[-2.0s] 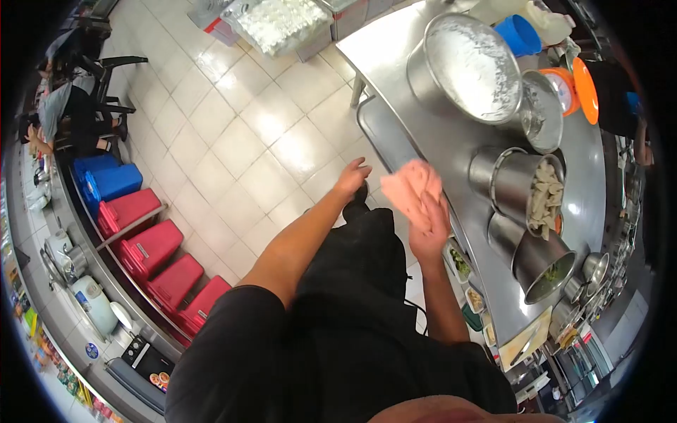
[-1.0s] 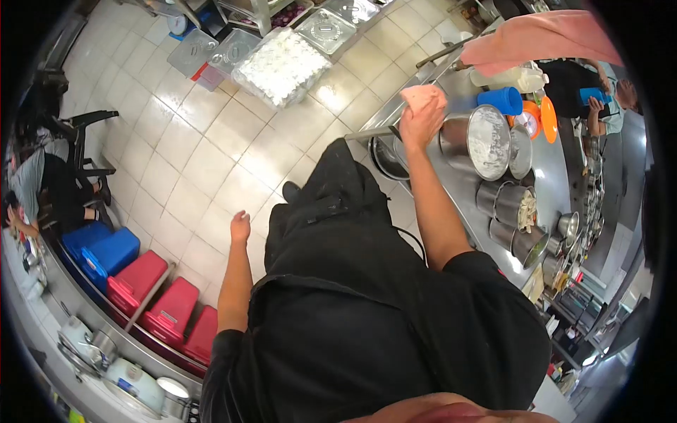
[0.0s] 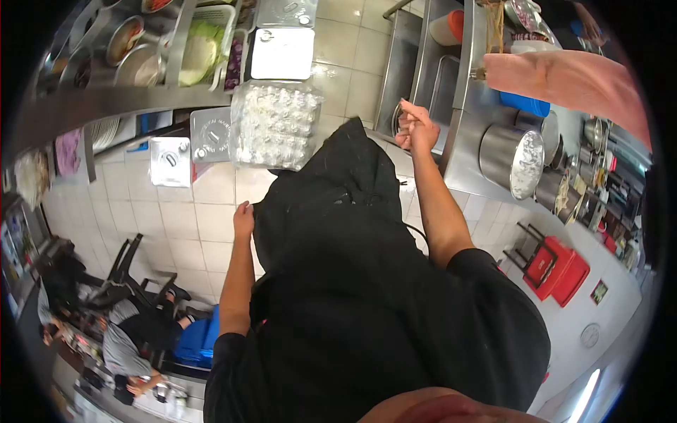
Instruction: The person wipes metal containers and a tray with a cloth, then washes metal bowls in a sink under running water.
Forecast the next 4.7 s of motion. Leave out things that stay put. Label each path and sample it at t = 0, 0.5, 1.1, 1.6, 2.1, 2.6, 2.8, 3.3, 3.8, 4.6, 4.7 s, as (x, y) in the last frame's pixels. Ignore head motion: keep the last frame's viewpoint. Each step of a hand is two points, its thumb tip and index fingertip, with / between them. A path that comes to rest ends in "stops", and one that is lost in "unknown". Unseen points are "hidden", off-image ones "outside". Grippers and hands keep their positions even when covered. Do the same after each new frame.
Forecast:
pink cleaning cloth: (410, 122) (420, 80) (429, 37) (415, 62) (416, 7) (411, 41) (412, 64) (419, 49) (419, 24) (426, 26) (431, 32)
left hand: (250, 206)/(247, 202) (270, 179)/(263, 176) (284, 172)/(275, 170) (283, 167)/(275, 168) (283, 166)/(274, 168) (282, 167)/(274, 169) (283, 165)/(275, 166) (283, 167)/(275, 168) (279, 167)/(271, 168) stops
right hand: (417, 123)/(409, 108) (409, 80)/(422, 70) (420, 35)/(436, 33) (410, 68)/(416, 52) (415, 10)/(412, 0) (408, 48)/(407, 36) (408, 69)/(414, 57) (415, 47)/(421, 44) (420, 26)/(424, 21) (412, 20)/(414, 14) (412, 29)/(414, 20)

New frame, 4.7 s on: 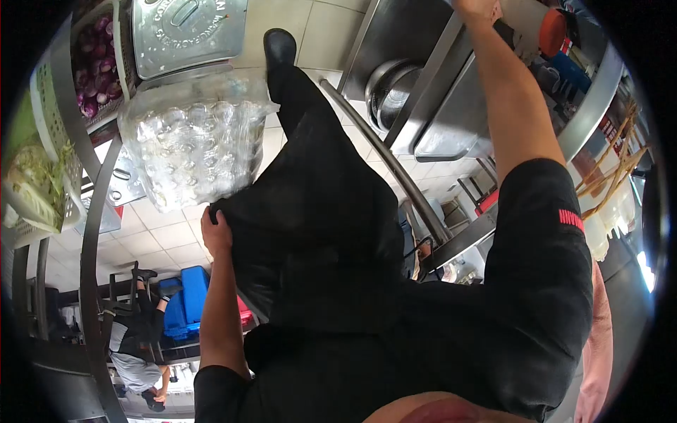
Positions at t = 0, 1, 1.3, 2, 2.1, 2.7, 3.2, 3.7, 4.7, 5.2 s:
pink cleaning cloth: (489, 10) (424, 192) (372, 257) (363, 272) (368, 274) (358, 270) (364, 274) (370, 288) (443, 244) (438, 251)
left hand: (219, 211)/(207, 207) (194, 237)/(186, 227) (176, 268)/(173, 256) (192, 282)/(184, 265) (201, 286)/(191, 269) (272, 282)/(265, 269) (338, 274)/(334, 260) (419, 219)/(416, 207) (535, 207)/(533, 202) (550, 185)/(552, 180)
right hand: outside (398, 205)/(404, 192) (371, 257)/(377, 240) (373, 276)/(374, 268) (368, 278)/(368, 270) (362, 273)/(358, 266) (364, 275)/(361, 277) (375, 283)/(371, 283) (445, 244)/(446, 242) (439, 248)/(440, 247)

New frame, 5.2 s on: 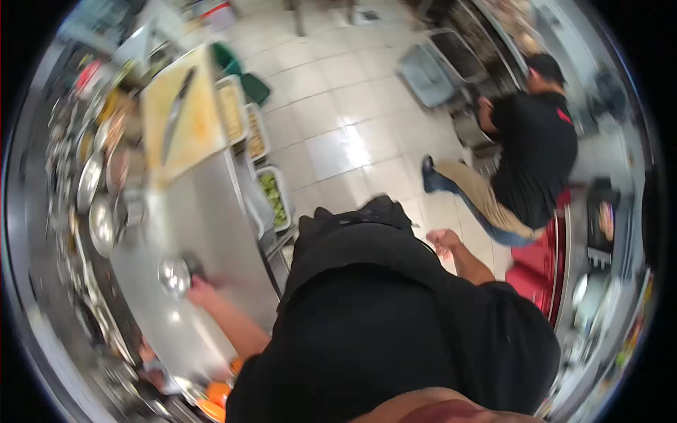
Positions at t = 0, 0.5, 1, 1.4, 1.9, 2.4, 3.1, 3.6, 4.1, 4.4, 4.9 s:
pink cleaning cloth: (439, 244) (394, 169) (364, 91) (371, 84) (298, 117) (263, 180) (284, 164) (343, 115) (360, 123) (363, 138) (261, 104)
small steel bowl: (175, 276) (153, 202) (150, 121) (153, 111) (158, 99) stops
white plastic basket of chopped cabbage: hidden hidden hidden hidden hidden hidden (275, 189) (296, 161) (306, 170) (323, 205) (364, 259)
left hand: (196, 275)/(194, 280) (169, 214)/(169, 215) (152, 136)/(153, 136) (160, 120)/(159, 125) (290, 208)/(290, 209) (361, 202)/(360, 203) (327, 216)/(326, 217) (324, 200)/(322, 209) (340, 197)/(329, 204) (367, 225)/(354, 235) (424, 265)/(412, 283)
right hand: (436, 242)/(432, 242) (391, 158)/(390, 160) (348, 73)/(350, 79) (349, 65)/(352, 73) (276, 106)/(278, 112) (232, 183)/(240, 191) (264, 162)/(269, 166) (319, 117)/(323, 122) (340, 129)/(348, 134) (346, 144)/(350, 146) (253, 97)/(249, 99)

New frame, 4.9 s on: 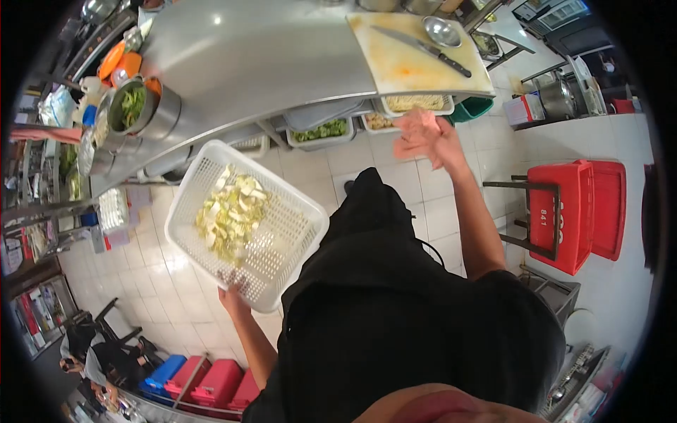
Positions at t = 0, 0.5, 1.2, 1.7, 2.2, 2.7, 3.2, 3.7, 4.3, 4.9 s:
pink cleaning cloth: (417, 135) (400, 78) (400, 78) (400, 78) (400, 78) (400, 78) (400, 78) (400, 78) hidden hidden
small steel bowl: (442, 32) (440, 30) (441, 40) (461, 60) (491, 72) (518, 151) (521, 219) (511, 250) (519, 295) (538, 305)
white plastic basket of chopped cabbage: (245, 223) (280, 126) (310, 77) (306, 77) (312, 69) (315, 68) (316, 65) (316, 65) hidden hidden
left hand: (238, 284)/(221, 271) (262, 203)/(236, 190) (283, 130)/(273, 118) (265, 121)/(259, 114) (261, 109)/(254, 103) (249, 98)/(233, 92) (261, 85)/(245, 69) (473, 167)/(482, 152) (476, 206)/(483, 201) (532, 210)/(530, 207)
right hand: (424, 130)/(423, 126) (436, 39)/(444, 35) (458, 46)/(458, 49) (477, 69)/(477, 71) (508, 86)/(507, 89) (529, 168)/(527, 172) (527, 239)/(523, 245) (517, 269)/(513, 274) (520, 308)/(517, 310) (538, 313)/(536, 314)

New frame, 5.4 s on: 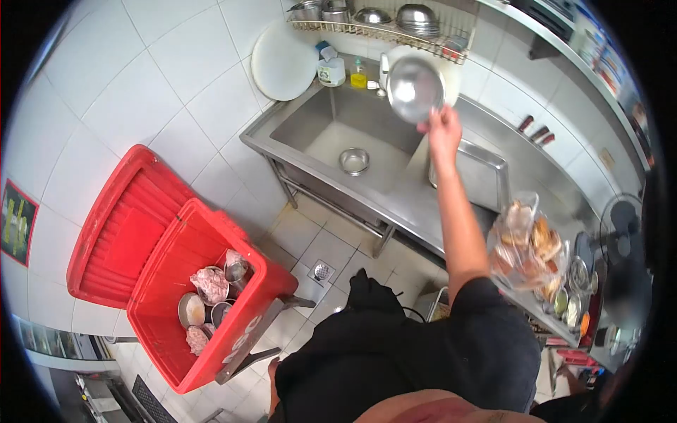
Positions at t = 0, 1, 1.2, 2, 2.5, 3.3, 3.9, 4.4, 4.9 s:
small steel bowl: (354, 161) (354, 161) (354, 161) (354, 161) (354, 161) (360, 152) (370, 140) (384, 131) (380, 140)

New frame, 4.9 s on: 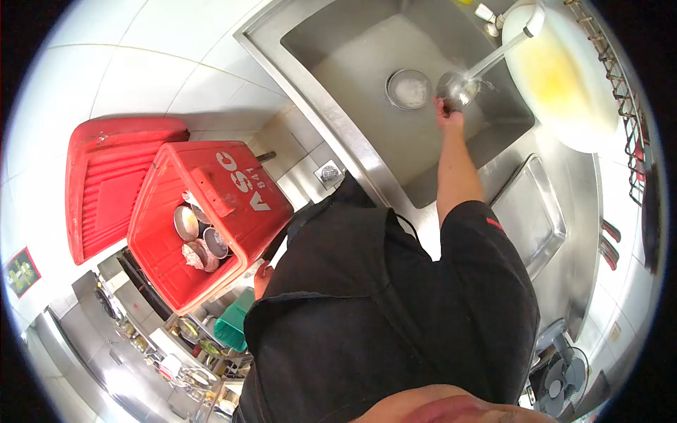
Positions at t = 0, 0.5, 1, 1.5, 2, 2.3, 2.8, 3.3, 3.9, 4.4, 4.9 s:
small steel bowl: (456, 90) (453, 97) (458, 75) (452, 77) (450, 83) (450, 64) (330, 71) (288, 110) (286, 117) (296, 110) (331, 87)
round metal sink strainer: (408, 89) (408, 89) (408, 89) (408, 89) (408, 89) (408, 89) (408, 89) (408, 89) (433, 97) (441, 93) (441, 93)
left hand: (270, 268)/(268, 262) (271, 268)/(270, 261) (272, 269)/(271, 263) (270, 264)/(268, 257) (278, 249)/(278, 240) (274, 227)/(274, 216) (281, 124)/(278, 113) (270, 128)/(266, 130) (271, 133)/(268, 133) (278, 132)/(276, 133) (305, 108)/(300, 112)
right hand: (452, 101)/(444, 93) (450, 111)/(440, 104) (465, 97)/(465, 94) (468, 79)/(475, 79) (467, 79)/(471, 78) (465, 68)/(468, 69) (367, 79)/(374, 83) (417, 91)/(432, 97) (430, 108)/(431, 111) (457, 80)/(455, 78) (479, 72)/(475, 65)

